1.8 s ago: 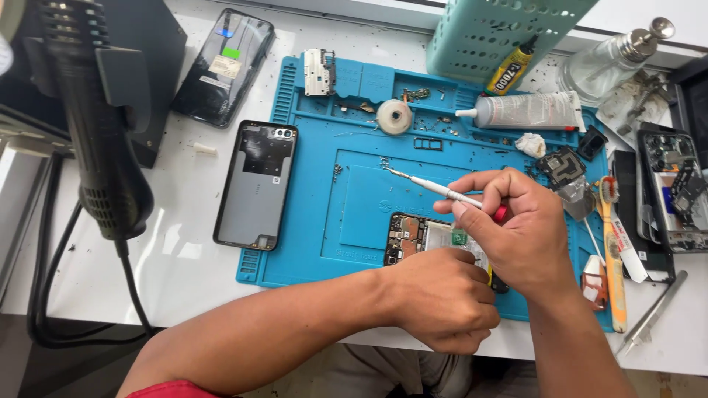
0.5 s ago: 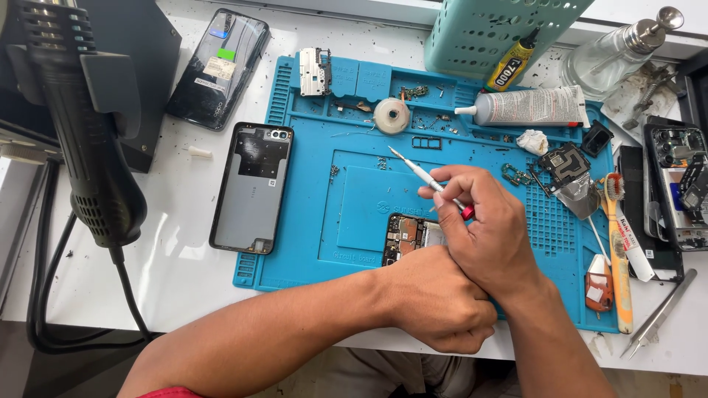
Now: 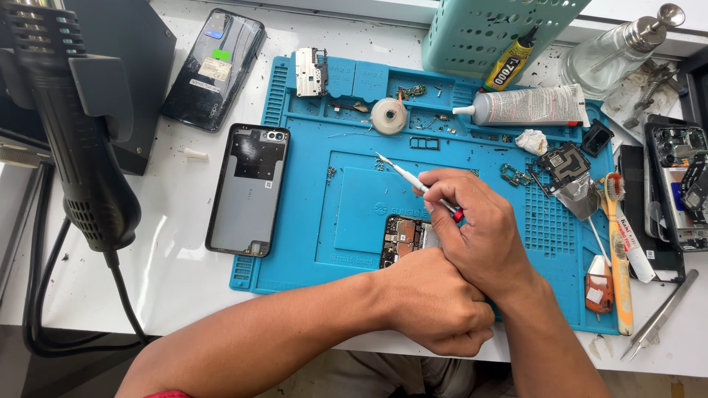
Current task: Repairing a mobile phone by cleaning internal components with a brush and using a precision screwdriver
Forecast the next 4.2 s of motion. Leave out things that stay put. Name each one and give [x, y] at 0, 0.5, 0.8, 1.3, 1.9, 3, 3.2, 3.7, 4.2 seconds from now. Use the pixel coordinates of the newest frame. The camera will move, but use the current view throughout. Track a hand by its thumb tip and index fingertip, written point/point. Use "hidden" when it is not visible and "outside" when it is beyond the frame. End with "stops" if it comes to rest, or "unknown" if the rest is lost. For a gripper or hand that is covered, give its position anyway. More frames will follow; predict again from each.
white precision screwdriver with red cap: [420, 186] [419, 187] [419, 188] [420, 188] [429, 188] [537, 228] [542, 227] [549, 231] [552, 232]
left hand: [485, 325]/[456, 319] [482, 326]/[455, 317] [482, 326]/[455, 317] [480, 325]/[454, 318] [482, 327]/[455, 319] [472, 227]/[491, 208] [474, 235]/[495, 222] [490, 237]/[495, 222] [492, 246]/[487, 238]
right hand: [428, 200]/[429, 203] [426, 200]/[425, 204] [426, 202]/[425, 205] [428, 202]/[426, 204] [440, 198]/[437, 200] [565, 227]/[559, 218] [566, 225]/[568, 212] [564, 238]/[600, 215] [563, 234]/[604, 207]

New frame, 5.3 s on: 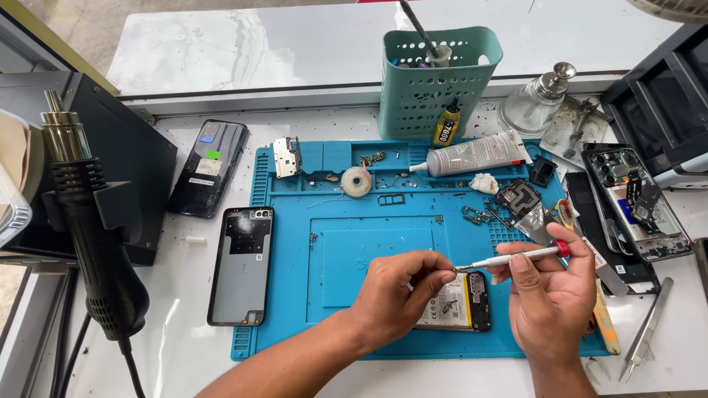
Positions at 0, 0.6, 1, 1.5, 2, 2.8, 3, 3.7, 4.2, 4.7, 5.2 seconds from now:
white precision screwdriver with red cap: [512, 258] [515, 259] [520, 260] [522, 261] [530, 260] [529, 261] [527, 262] [529, 261] [524, 261] stops
left hand: [449, 276]/[450, 272] [437, 263]/[445, 263] [437, 264]/[444, 263] [440, 267]/[450, 260] [443, 274]/[452, 264] [443, 277]/[451, 264] [446, 278]/[451, 262] [444, 270]/[454, 256] [443, 269]/[454, 251] [442, 269]/[455, 250] [445, 269]/[451, 246]
right hand: [521, 258]/[549, 232] [527, 260]/[555, 233] [533, 261]/[563, 235] [533, 261]/[562, 237] [543, 260]/[579, 237] [543, 260]/[577, 237] [541, 261]/[576, 237] [544, 259]/[575, 234] [537, 260]/[568, 235] [534, 260]/[567, 236] [533, 264]/[566, 243]

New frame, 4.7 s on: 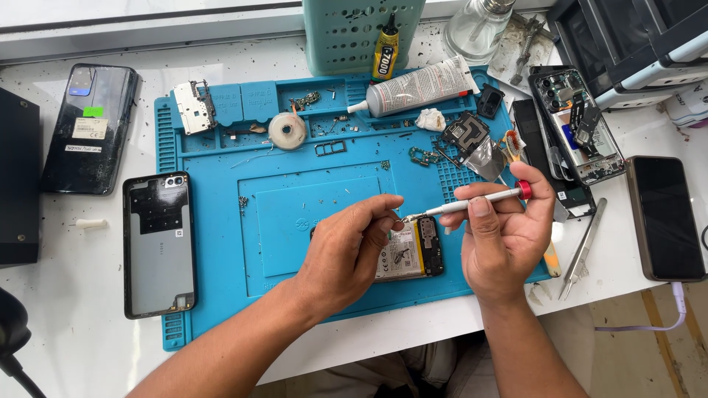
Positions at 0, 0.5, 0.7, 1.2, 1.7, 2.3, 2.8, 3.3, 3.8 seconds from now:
white precision screwdriver with red cap: [468, 203] [467, 207] [466, 206] [464, 202] [467, 202] [532, 205] [504, 203] [515, 207] [503, 201]
left hand: [385, 223]/[398, 200] [388, 222]/[393, 196] [388, 220]/[388, 191] [388, 219]/[389, 190] [380, 223]/[390, 190] [424, 277]/[421, 255] [420, 294]/[433, 249] [421, 271]/[431, 252] [422, 276]/[429, 255]
right hand: [480, 200]/[513, 171] [478, 205]/[512, 178] [479, 205]/[512, 178] [463, 206]/[509, 168] [471, 204]/[512, 166] [536, 206]/[594, 183] [504, 207]/[547, 169] [517, 210]/[560, 175] [508, 203]/[551, 170]

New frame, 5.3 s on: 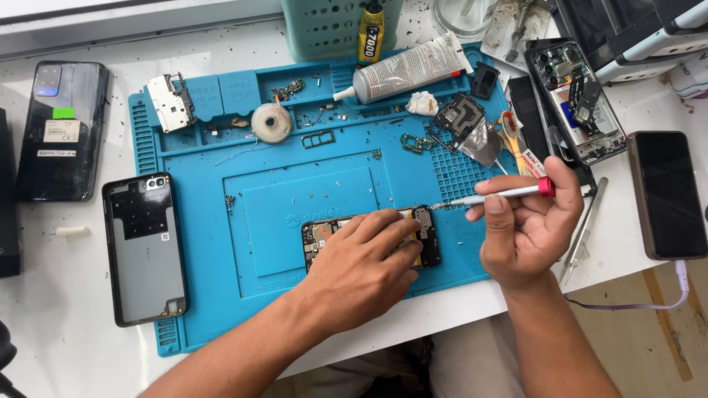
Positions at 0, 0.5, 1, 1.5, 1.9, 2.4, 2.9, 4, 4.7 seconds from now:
white precision screwdriver with red cap: [493, 197] [492, 196] [486, 198] [489, 197] [489, 196] [500, 195] [480, 207] [483, 210] [498, 202]
left hand: [414, 271]/[418, 247] [414, 273]/[415, 244] [415, 274]/[414, 246] [414, 275]/[420, 240] [417, 291]/[430, 239] [415, 249]/[417, 219] [412, 241]/[410, 236] [411, 241]/[409, 236] [411, 247]/[410, 228]
right hand: [497, 197]/[551, 161] [495, 196]/[546, 159] [489, 198]/[536, 163] [492, 197]/[541, 164] [492, 195]/[536, 163] [505, 195]/[546, 160] [491, 206]/[517, 159] [490, 210]/[521, 166] [504, 200]/[555, 167]

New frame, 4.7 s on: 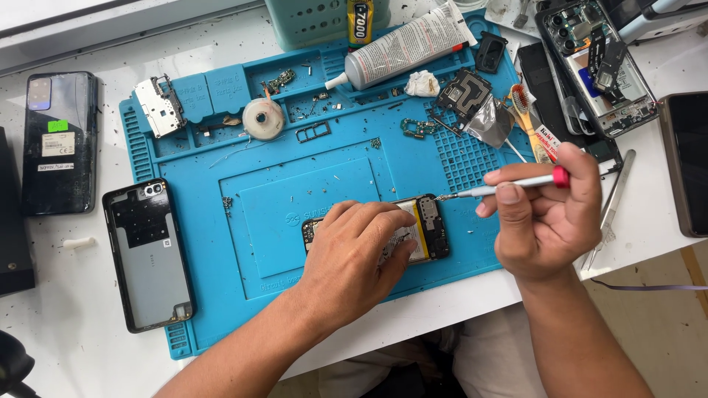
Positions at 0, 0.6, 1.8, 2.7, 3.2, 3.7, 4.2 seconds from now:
white precision screwdriver with red cap: [503, 188] [497, 184] [478, 189] [459, 171] [471, 179] stops
left hand: [411, 240]/[409, 221] [413, 243]/[409, 225] [408, 245]/[409, 228] [406, 250]/[406, 236] stops
right hand: [510, 184]/[566, 145] [503, 181]/[547, 144] [467, 192]/[505, 156] [444, 178]/[466, 122] [450, 189]/[489, 139] [455, 188]/[494, 142] [450, 184]/[493, 143]

